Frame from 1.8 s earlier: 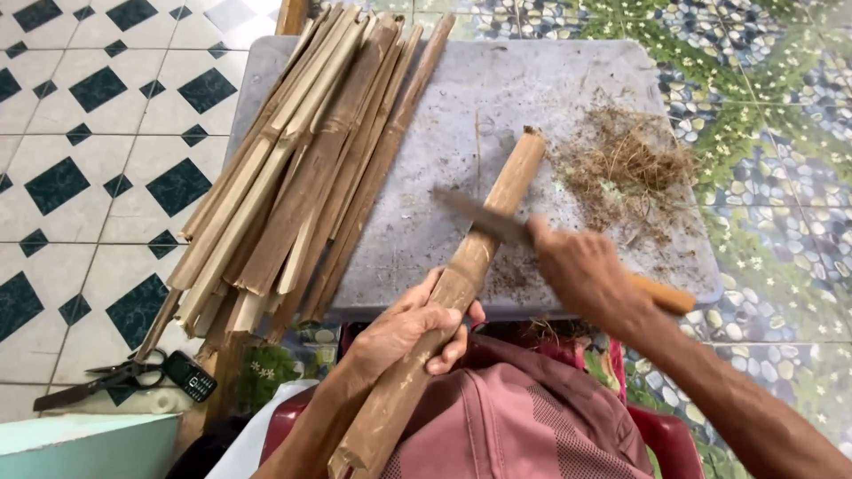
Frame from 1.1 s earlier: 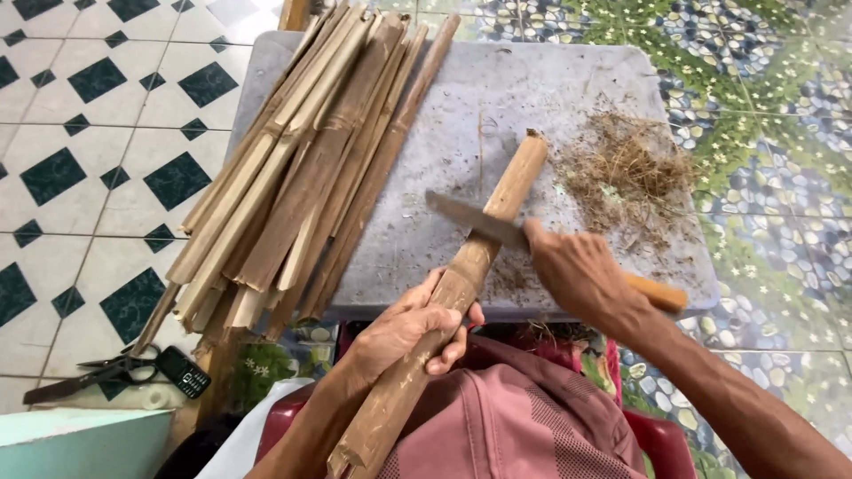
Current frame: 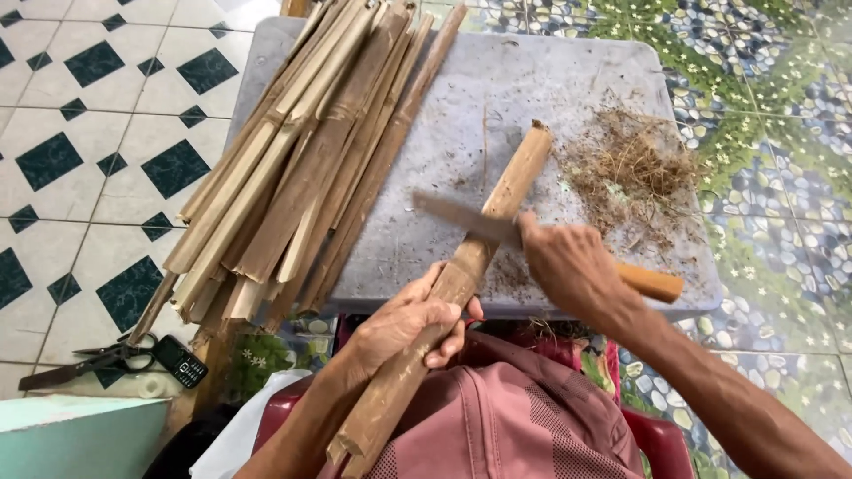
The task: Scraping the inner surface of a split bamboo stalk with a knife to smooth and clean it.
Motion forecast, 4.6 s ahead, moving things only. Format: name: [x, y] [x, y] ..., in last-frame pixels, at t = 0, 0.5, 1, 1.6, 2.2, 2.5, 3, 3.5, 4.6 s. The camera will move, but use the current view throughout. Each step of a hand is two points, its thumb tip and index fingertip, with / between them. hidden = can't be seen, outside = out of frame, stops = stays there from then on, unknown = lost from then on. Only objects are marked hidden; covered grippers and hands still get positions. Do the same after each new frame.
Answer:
split bamboo stalk: [449, 295] [449, 293] [450, 296] [456, 285] [435, 289] [447, 285] [446, 286] [452, 284] [435, 271]
knife with wooden handle: [546, 242] [556, 227] [558, 225] [597, 181] [556, 243] [551, 254] [547, 256] [553, 263] [546, 258]
left hand: [459, 314]/[477, 274] [461, 313]/[475, 273] [461, 315]/[479, 273] [462, 314]/[477, 270] [456, 292]/[467, 284] [455, 284]/[469, 280] [452, 286]/[472, 276] [450, 285]/[472, 277] [440, 280]/[458, 258]
right hand: [533, 239]/[531, 250] [548, 245]/[547, 239] [552, 233]/[551, 233] [576, 169]/[587, 190] [541, 231]/[532, 200] [537, 220]/[535, 242] [526, 223]/[530, 249] [527, 237]/[529, 261] [532, 232]/[532, 254]

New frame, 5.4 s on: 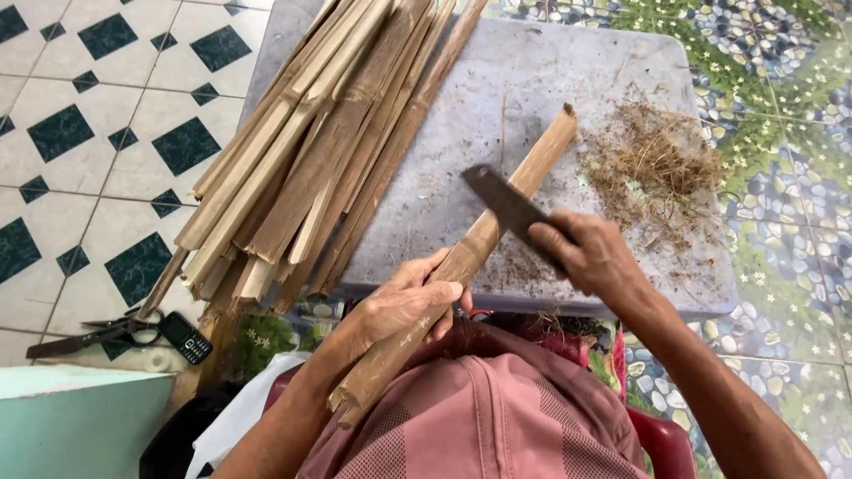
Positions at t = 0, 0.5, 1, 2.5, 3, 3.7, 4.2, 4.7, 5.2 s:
split bamboo stalk: [462, 263] [460, 260] [462, 264] [455, 263] [456, 262] [449, 256] [453, 252] [513, 229] [527, 235]
knife with wooden handle: [559, 253] [528, 272] [522, 279] [585, 210] [574, 215] [550, 235] [552, 249] [545, 287] [560, 297]
left hand: [462, 288]/[481, 262] [459, 291]/[473, 262] [470, 271]/[474, 267] [455, 278]/[469, 254] [455, 282]/[471, 253] [415, 279]/[439, 284] [360, 371]/[388, 313] [459, 320]/[467, 313] [479, 333]/[492, 323]
right hand: [531, 234]/[538, 251] [502, 246]/[514, 267] [496, 254]/[509, 271] [554, 174]/[562, 197] [536, 189]/[540, 207] [522, 214]/[536, 234] [534, 228]/[527, 230] [541, 301]/[522, 267] [560, 297]/[547, 264]

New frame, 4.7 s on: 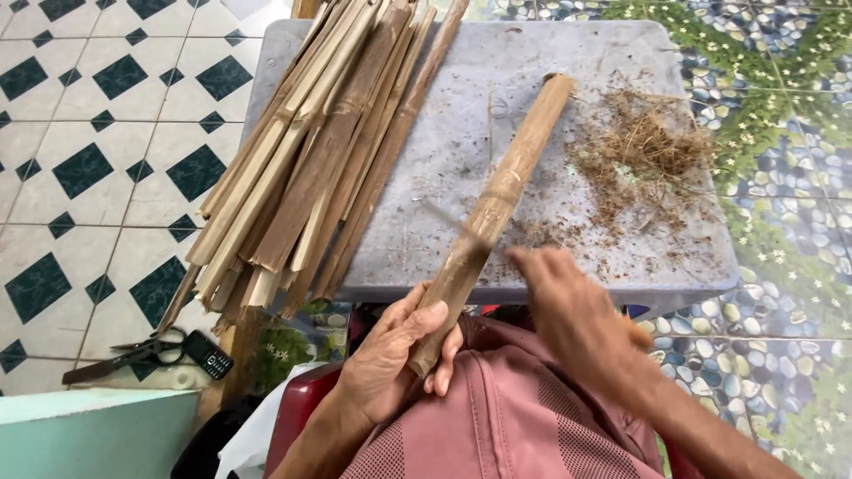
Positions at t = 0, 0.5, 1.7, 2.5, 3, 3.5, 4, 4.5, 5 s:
split bamboo stalk: [491, 217] [504, 221] [479, 215] [474, 201] [479, 203] [484, 205] [523, 224] [520, 203] [526, 206]
knife with wooden handle: [535, 273] [550, 282] [544, 233] [516, 228] [563, 236] [519, 293] [516, 285] [536, 280] [510, 324]
left hand: [446, 307]/[456, 301] [465, 316]/[479, 308] [436, 286]/[443, 285] [442, 302]/[428, 242] unknown
right hand: [533, 287]/[511, 256] [551, 282]/[535, 250] [521, 193]/[519, 231] [490, 191]/[500, 214] [529, 211]/[500, 218] [483, 277]/[479, 273] [496, 275]/[480, 259] [529, 262]/[519, 223] [491, 302]/[488, 286]

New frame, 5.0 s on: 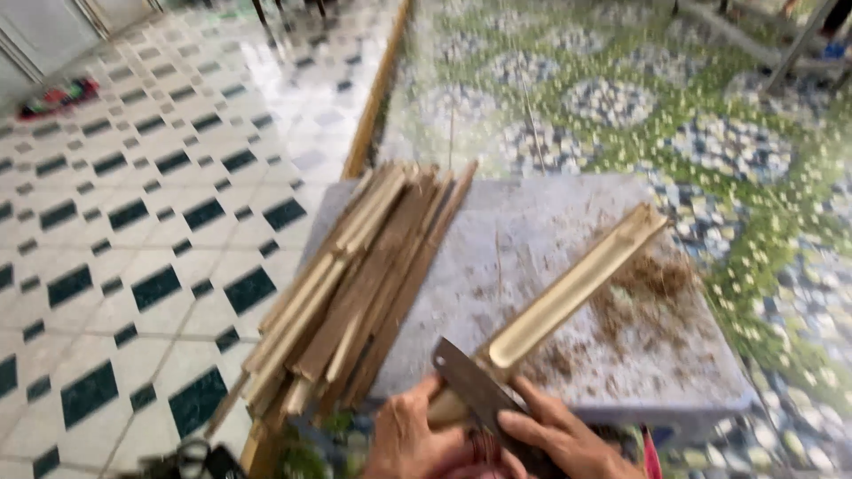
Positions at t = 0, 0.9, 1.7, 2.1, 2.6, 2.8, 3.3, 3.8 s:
split bamboo stalk: [530, 329] [511, 332] [483, 325] [488, 337] [474, 347] [459, 361] [440, 376] [441, 358]
knife with wooden handle: [524, 439] [553, 443] [579, 440] [579, 464] [626, 421] [627, 420] [653, 412] [621, 387]
left hand: [474, 422]/[457, 388] [452, 430]/[437, 386] [428, 420]/[405, 375] [427, 430]/[406, 387] [401, 459]/[384, 412] [380, 477]/[366, 425] [367, 478]/[352, 430] [374, 455]/[359, 411]
right hand: [505, 415]/[503, 400] [517, 406]/[500, 358] [545, 407]/[529, 352] [547, 414]/[529, 357] [601, 377]/[584, 319] [597, 370]/[579, 311] [613, 345]/[602, 298] [604, 338]/[603, 286]

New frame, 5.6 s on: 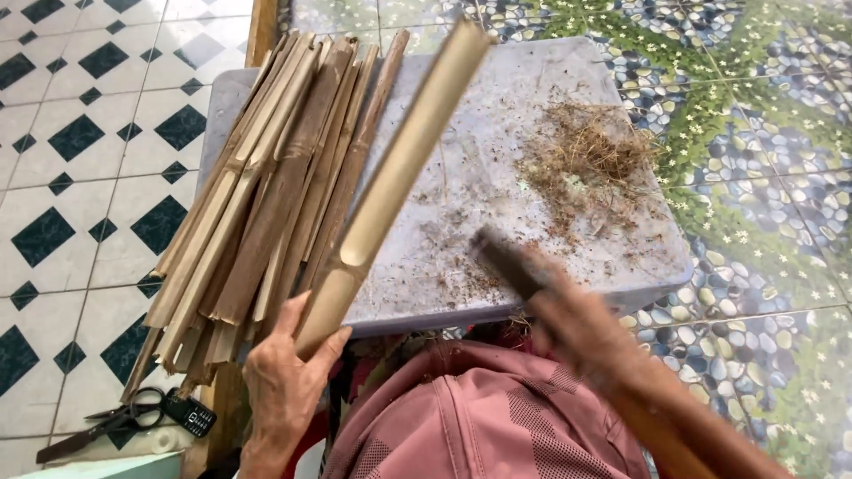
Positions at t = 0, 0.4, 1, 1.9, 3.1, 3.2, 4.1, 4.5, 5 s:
split bamboo stalk: [377, 213] [381, 221] [416, 240] [440, 245] [429, 258] [429, 261] [423, 267] [425, 263] [392, 261]
knife with wooden handle: [586, 339] [606, 317] [618, 277] [575, 341] [610, 329] [624, 292] [605, 325] [592, 333] [666, 284]
left hand: [348, 336]/[309, 296] [359, 337]/[325, 299] [378, 353]/[352, 313] [380, 357]/[352, 315] [363, 367]/[339, 326] [360, 368]/[339, 329] [355, 366]/[335, 329] [356, 369]/[335, 330] [316, 392]/[295, 350]
right hand: [530, 287]/[524, 244] [562, 269]/[559, 247] [605, 223]/[613, 165] [536, 293]/[517, 284] [577, 264]/[569, 266] [597, 242]/[573, 241] [567, 262]/[550, 258] [555, 283]/[550, 284] [642, 226]/[629, 219]

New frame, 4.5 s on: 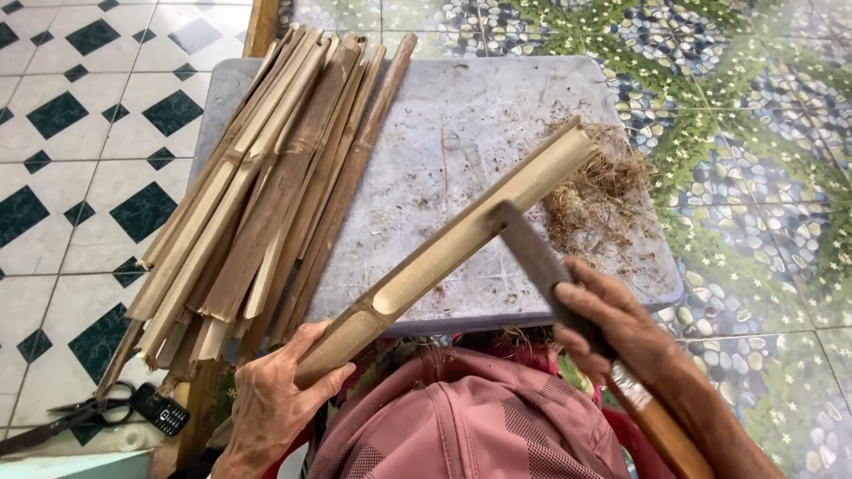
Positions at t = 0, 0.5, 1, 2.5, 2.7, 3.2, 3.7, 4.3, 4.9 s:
split bamboo stalk: [429, 263] [394, 260] [465, 271] [265, 199] [291, 212] [359, 255] [404, 262] [414, 266] [418, 266]
knife with wooden handle: [596, 343] [668, 299] [596, 335] [525, 335] [546, 304] [531, 236] [529, 245] [564, 250] [573, 267]
left hand: [353, 367]/[334, 326] [310, 389]/[289, 345] [398, 335]/[384, 303] [387, 227]/[381, 213] [360, 238]/[376, 227] [284, 318]/[292, 284] [337, 372]/[354, 342] [370, 386]/[387, 350] [381, 376]/[393, 342]
right hand: [562, 292]/[557, 292] [648, 241]/[634, 233] [585, 287]/[566, 241] [513, 299]/[490, 244] [537, 273]/[515, 219] [509, 186]/[495, 153] [491, 202]/[477, 189] [516, 239]/[492, 212] [519, 266]/[509, 211]

